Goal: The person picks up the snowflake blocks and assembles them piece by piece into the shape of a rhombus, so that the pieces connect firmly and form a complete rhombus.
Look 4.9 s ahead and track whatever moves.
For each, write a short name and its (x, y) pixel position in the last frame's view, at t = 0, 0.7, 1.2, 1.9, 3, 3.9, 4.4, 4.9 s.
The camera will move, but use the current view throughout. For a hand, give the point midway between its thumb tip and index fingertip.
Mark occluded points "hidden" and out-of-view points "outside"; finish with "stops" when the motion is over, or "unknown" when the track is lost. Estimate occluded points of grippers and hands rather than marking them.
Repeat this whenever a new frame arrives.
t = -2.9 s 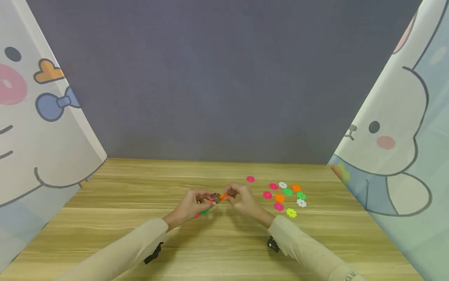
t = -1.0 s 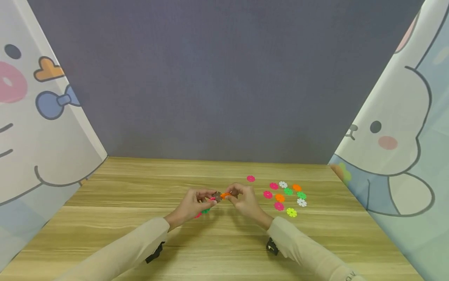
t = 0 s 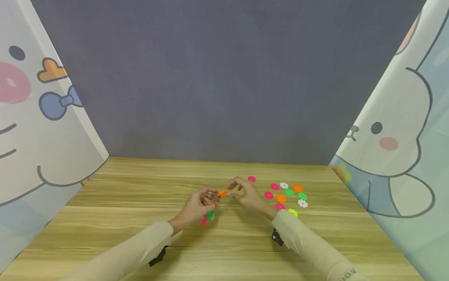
pink snowflake block: (252, 179) (252, 179) (252, 179) (251, 176) (229, 187) (228, 189) (227, 188) (226, 185)
right hand: (228, 195) (253, 182) (251, 181) (253, 178) (228, 187) (226, 190) (226, 192) (225, 186)

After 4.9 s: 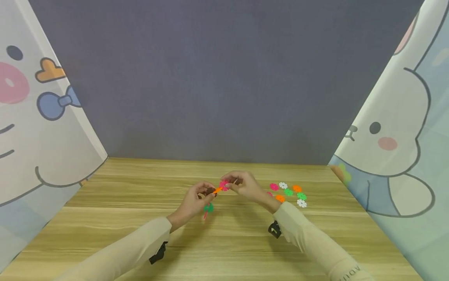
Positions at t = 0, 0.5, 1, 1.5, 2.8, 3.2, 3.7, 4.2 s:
pink snowflake block: (269, 194) (269, 194) (269, 194) (268, 195) (243, 180) (232, 178) stops
right hand: (224, 186) (248, 186) (268, 195) (268, 200) (245, 181) (233, 180) (231, 181) (230, 181)

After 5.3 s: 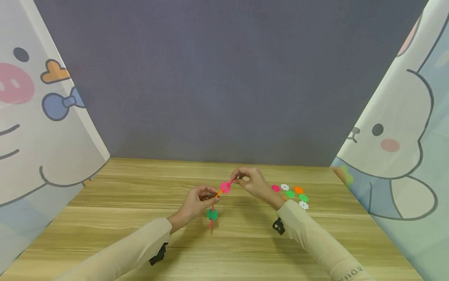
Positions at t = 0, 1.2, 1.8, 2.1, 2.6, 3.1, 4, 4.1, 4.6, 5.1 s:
orange snowflake block: (220, 194) (214, 190) (211, 190) (212, 190) (212, 190) (216, 191) stops
pink snowflake block: (225, 187) (219, 185) (216, 183) (216, 184) (216, 184) (221, 185) stops
pink snowflake block: (232, 182) (224, 178) (221, 176) (222, 177) (221, 177) (226, 178) stops
pink snowflake block: (280, 209) (280, 209) (280, 208) (282, 208) (267, 190) (247, 174) (234, 171) stops
right hand: (230, 184) (278, 208) (282, 214) (284, 210) (269, 190) (247, 173) (233, 169) stops

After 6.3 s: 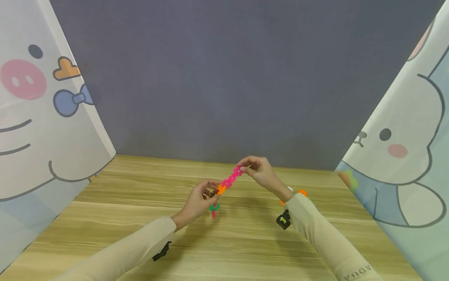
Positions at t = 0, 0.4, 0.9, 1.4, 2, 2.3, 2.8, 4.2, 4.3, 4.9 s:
multicolored snowflake block chain: (215, 205) (219, 205) (223, 207) (216, 206) (217, 205) (216, 207) (213, 207) (218, 209) (219, 209) (221, 212)
orange snowflake block: (221, 190) (224, 190) (226, 191) (222, 185) hidden hidden hidden (213, 195) stops
pink snowflake block: (227, 183) (228, 184) (229, 183) (225, 182) (224, 182) (223, 183) (220, 182) (215, 185) stops
pink snowflake block: (232, 178) (233, 178) (233, 177) (230, 177) (229, 178) (228, 179) (224, 178) (216, 178) stops
pink snowflake block: (238, 171) (238, 171) (238, 170) (235, 170) (234, 171) (233, 172) (230, 172) (218, 170) stops
left hand: (219, 193) (223, 193) (227, 191) (228, 187) (227, 187) (226, 189) (223, 184) (216, 182) stops
right hand: (239, 170) (239, 169) (238, 168) (235, 168) (233, 170) (232, 170) (245, 175) (286, 206) (286, 206) (282, 196)

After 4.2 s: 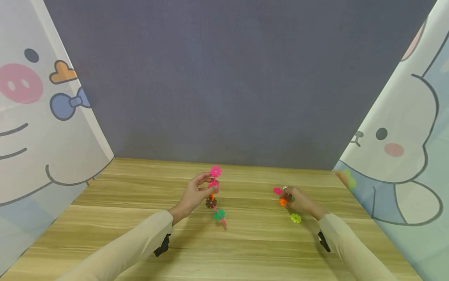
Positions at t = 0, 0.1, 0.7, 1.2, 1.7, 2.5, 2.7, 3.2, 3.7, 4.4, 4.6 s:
multicolored snowflake block chain: (217, 211) (218, 211) (220, 213) (225, 213) (227, 215) (230, 217) stops
orange snowflake block: (212, 197) (213, 197) (215, 198) (216, 198) (219, 200) (223, 201) stops
pink snowflake block: (213, 187) (214, 187) (215, 188) (216, 188) (220, 191) (223, 192) stops
pink snowflake block: (215, 180) (215, 180) (215, 181) (215, 181) (219, 183) (222, 185) stops
orange snowflake block: (283, 202) (284, 201) (279, 195) (259, 189) (239, 185) (228, 181) stops
right hand: (285, 207) (285, 207) (281, 196) (260, 192) (239, 188) (226, 184) stops

